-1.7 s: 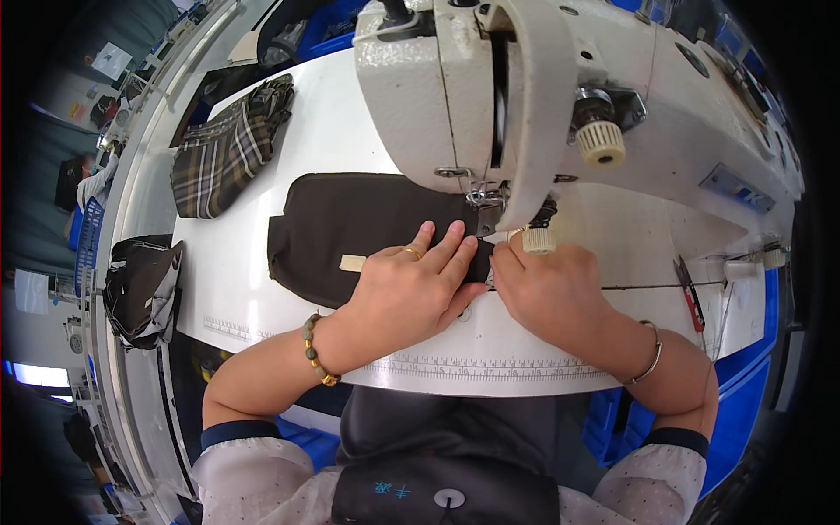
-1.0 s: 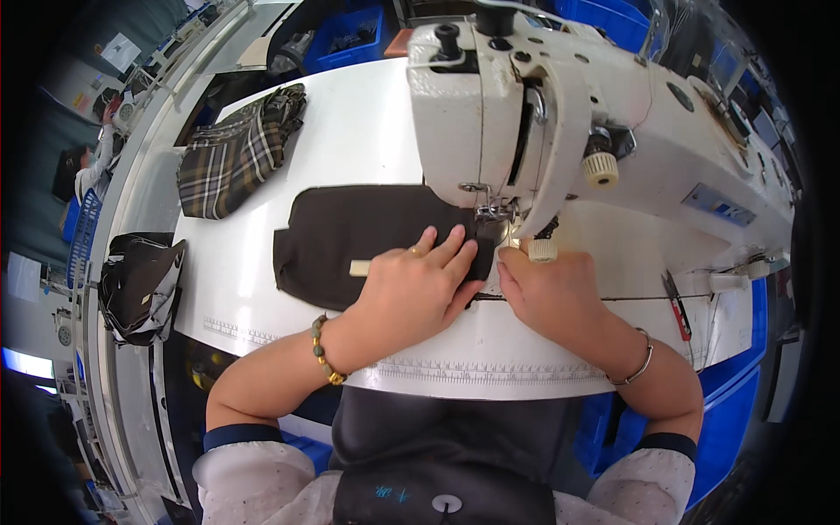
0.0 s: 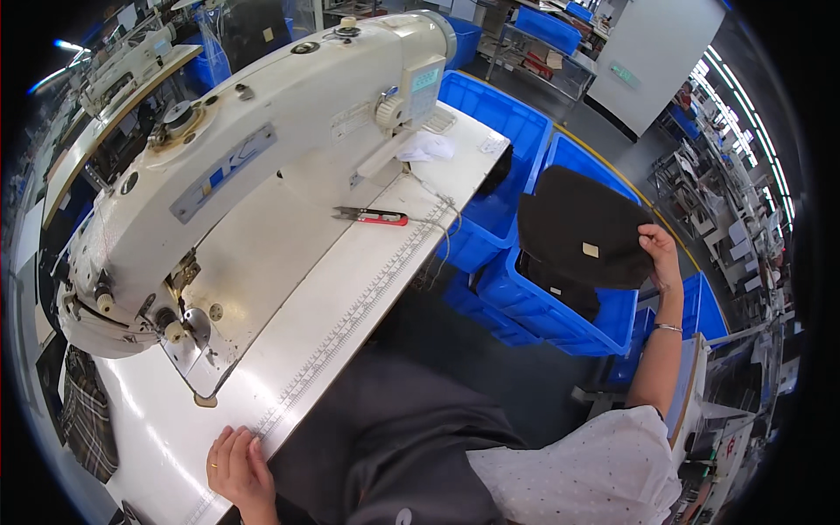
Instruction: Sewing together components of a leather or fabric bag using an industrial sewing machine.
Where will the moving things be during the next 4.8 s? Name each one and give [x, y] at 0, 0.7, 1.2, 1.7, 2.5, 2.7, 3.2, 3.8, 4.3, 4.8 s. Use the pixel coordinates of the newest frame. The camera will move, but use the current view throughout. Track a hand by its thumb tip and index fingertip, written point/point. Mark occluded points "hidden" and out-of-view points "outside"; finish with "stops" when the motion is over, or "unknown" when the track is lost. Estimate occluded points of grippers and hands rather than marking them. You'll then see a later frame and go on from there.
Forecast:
dark brown fabric panel with sticker: [581, 234] [541, 249] hidden hidden hidden hidden hidden hidden hidden hidden
plaid fabric panel: [89, 423] [89, 423] [80, 447] [79, 435] [170, 424] [169, 432] [176, 435] [178, 439] [180, 441] [179, 454]
left hand: [252, 441]/[244, 436] [254, 444]/[248, 441] [110, 413]/[100, 414] [74, 447]/[78, 444] [190, 453]/[171, 431] [160, 472]/[144, 456] [95, 498]/[94, 500] outside outside unknown
right hand: [638, 239]/[635, 229] [513, 279]/[518, 253] [515, 180]/[513, 170] [283, 386]/[266, 382] [242, 383]/[237, 351] [241, 384]/[235, 350] [243, 371]/[241, 364] [243, 373]/[236, 377] [246, 378]/[235, 378] [242, 389]/[230, 392]

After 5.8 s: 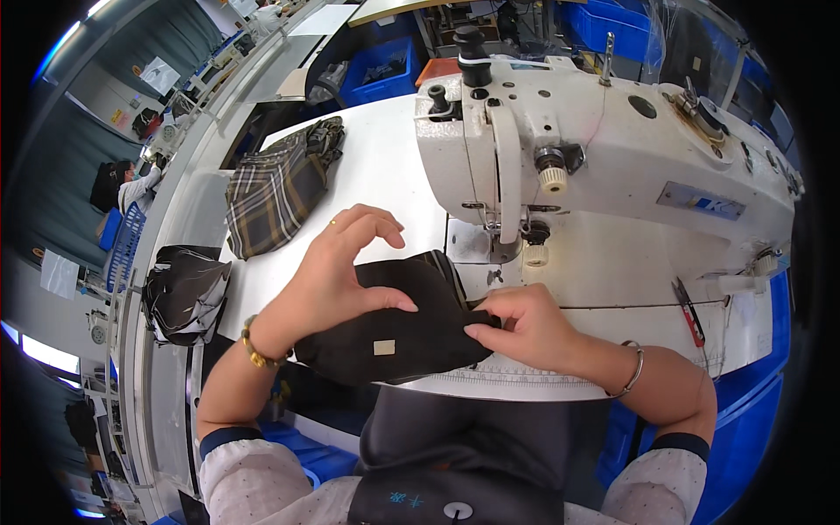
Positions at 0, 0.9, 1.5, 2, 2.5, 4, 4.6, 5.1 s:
plaid fabric panel: [448, 274] [460, 301] [480, 309] [486, 315] hidden [470, 298] hidden hidden
dark brown fabric panel with sticker: [387, 322] [408, 371] [422, 363] [427, 368] [424, 370] [407, 346] [419, 349] [417, 348]
left hand: [409, 306]/[397, 247] [452, 328]/[445, 311] [460, 331]/[437, 319] [468, 331]/[451, 319] [465, 330]/[465, 323] [438, 289]/[436, 283] [439, 290]/[436, 283] [447, 299]/[444, 292]
right hand: [472, 331]/[483, 328] [483, 330]/[497, 327] [488, 328]/[506, 324] [487, 334]/[509, 329] [490, 324]/[500, 322] [483, 331]/[494, 324] [488, 325]/[506, 319] [485, 336]/[494, 330]

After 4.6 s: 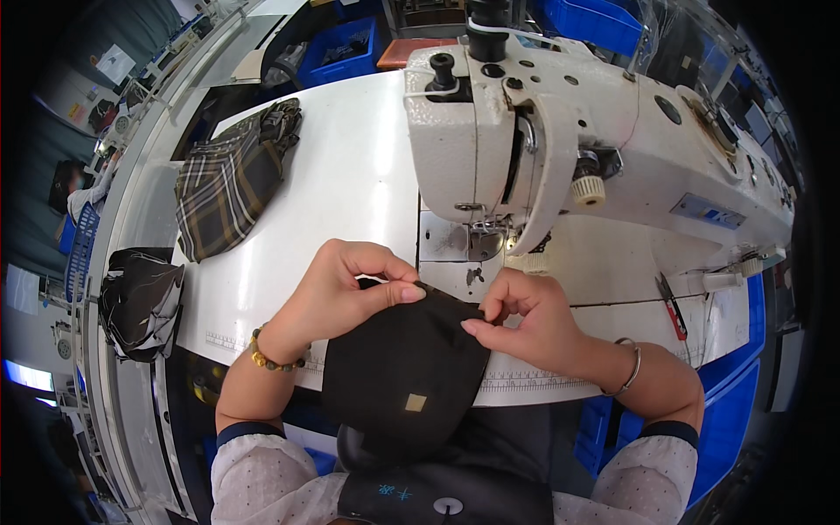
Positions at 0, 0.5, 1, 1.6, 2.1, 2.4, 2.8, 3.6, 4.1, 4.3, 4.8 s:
plaid fabric panel: hidden hidden hidden hidden [378, 352] [376, 324] [373, 316] [302, 277] [306, 283] [305, 284] [312, 287]
dark brown fabric panel with sticker: [404, 370] [400, 370] [402, 369] [353, 350] [371, 298] [372, 277] [375, 267] [350, 222] [353, 222] [352, 222] [358, 233]
left hand: [416, 293]/[412, 285] [425, 303]/[421, 295] [425, 294]/[417, 292] [422, 287]/[413, 283] [449, 240]/[455, 226] [448, 219]/[467, 199] [458, 190]/[474, 161] [429, 253]/[450, 242] [450, 251]/[450, 241] [452, 250]/[452, 239] [443, 268]/[457, 251]
right hand: [470, 328]/[490, 321] [467, 340]/[476, 332] [466, 331]/[482, 326] [457, 360]/[442, 340] [471, 302]/[471, 296] [481, 283]/[467, 262] [485, 282]/[467, 254] [480, 299]/[459, 268] [482, 307]/[460, 279] stops

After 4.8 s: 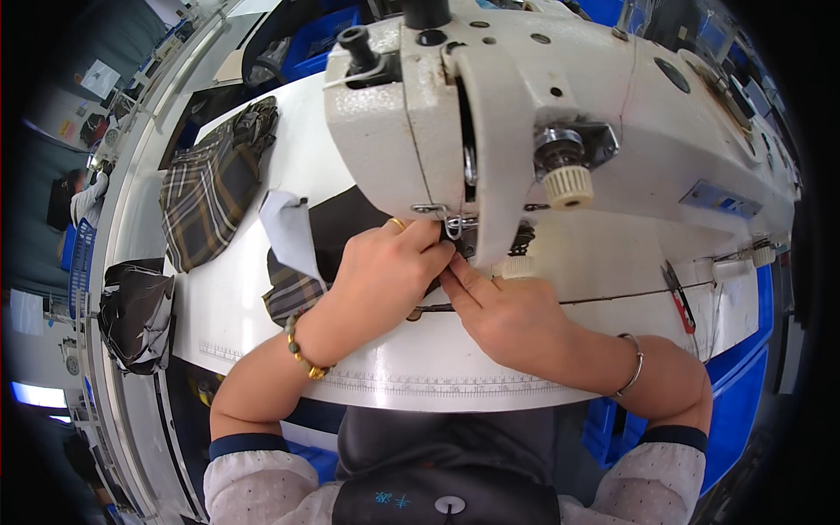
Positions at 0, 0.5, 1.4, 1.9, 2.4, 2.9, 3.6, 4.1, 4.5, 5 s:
plaid fabric panel: [291, 294] [291, 314] [346, 359] [378, 382] [377, 378] hidden hidden hidden hidden [414, 325]
dark brown fabric panel with sticker: [336, 234] [337, 242] [343, 237] [367, 254] [360, 243] [377, 280] [381, 284] [384, 282] [380, 251] [381, 232]
left hand: [428, 266]/[442, 247] [429, 281]/[444, 259] [401, 288]/[425, 254] [422, 308]/[437, 278] [424, 293]/[429, 272] [407, 351]/[438, 302] [419, 354]/[446, 312] [423, 361]/[446, 319] [432, 308]/[437, 290] [405, 304]/[403, 279]
right hand: [475, 304]/[452, 276] [467, 318]/[450, 285] [448, 328]/[432, 285] [441, 371]/[445, 313] [444, 346]/[449, 304] [458, 357]/[456, 338] [460, 373]/[462, 354] [464, 382]/[467, 370] [468, 342]/[466, 323] [463, 317]/[454, 302]

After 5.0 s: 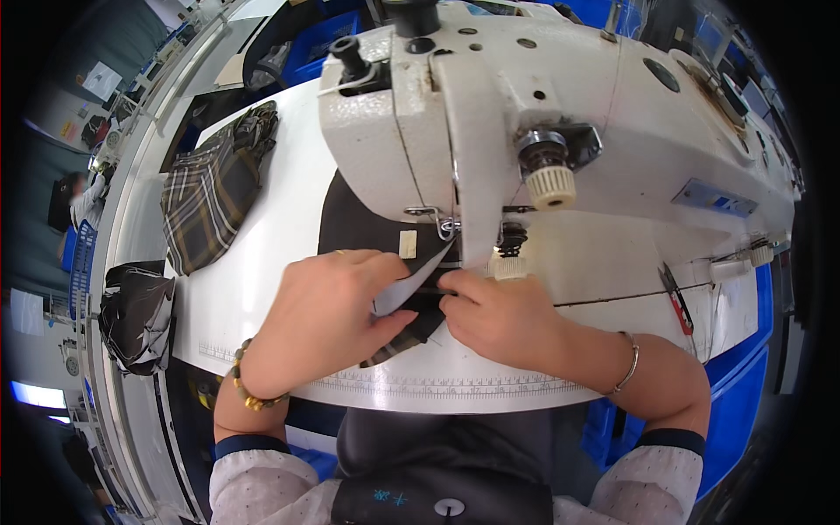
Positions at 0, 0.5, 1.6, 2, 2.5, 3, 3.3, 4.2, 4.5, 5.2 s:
plaid fabric panel: [409, 328] hidden hidden [418, 290] [422, 297] [426, 306] [421, 307] [433, 302] hidden hidden
dark brown fabric panel with sticker: [377, 236] [376, 250] [352, 209] [352, 204] [351, 200] [352, 210] [354, 209] [351, 216] [350, 218] [356, 228]
left hand: [401, 307]/[398, 282] [412, 347]/[441, 313] [429, 273]/[440, 255] [418, 274]/[432, 259] [420, 282]/[430, 268] [424, 296]/[438, 280] [430, 290]/[441, 275] [420, 286]/[443, 273] [428, 291]/[441, 276] [431, 303]/[439, 288]
right hand: [459, 320]/[449, 305] [458, 368]/[459, 356] [472, 306]/[459, 286] [474, 302]/[464, 283] [455, 341]/[443, 319] [461, 343]/[452, 328] [467, 335]/[460, 315] [473, 331]/[464, 308] [472, 334]/[461, 311] [466, 343]/[455, 320]

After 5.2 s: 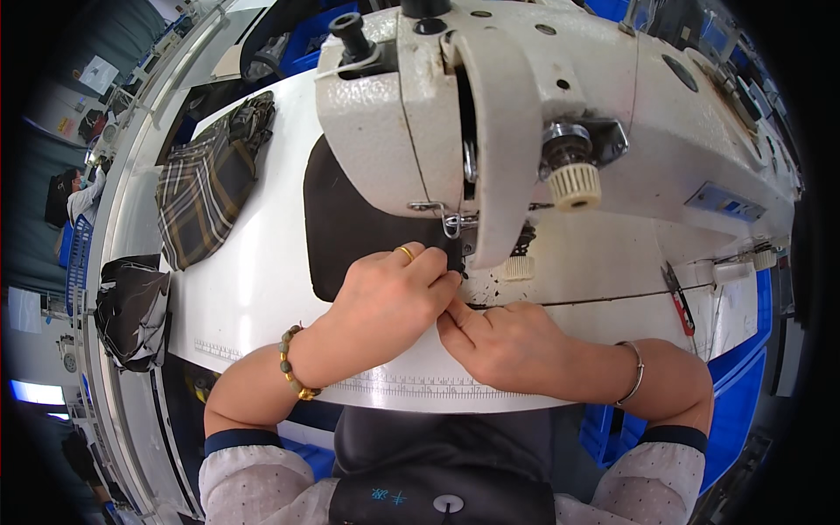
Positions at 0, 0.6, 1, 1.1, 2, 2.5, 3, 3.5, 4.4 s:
dark brown fabric panel with sticker: [357, 220] [342, 193] [343, 203] [342, 203] [345, 208] [344, 228] [343, 231] [341, 227] [372, 368]
left hand: [433, 299]/[441, 284] [429, 255]/[444, 237] [426, 266]/[443, 244] [425, 272]/[442, 246] [434, 275]/[442, 253] [426, 301]/[440, 275] [429, 305]/[437, 280] [438, 282]/[445, 261] [416, 294]/[388, 258]
right hand: [467, 340]/[457, 317] [466, 304]/[461, 284] [465, 305]/[457, 283] [465, 305]/[453, 283] [466, 310]/[458, 286] [464, 334]/[451, 316] [464, 344]/[466, 335] [470, 324]/[467, 311] [453, 331]/[467, 306]

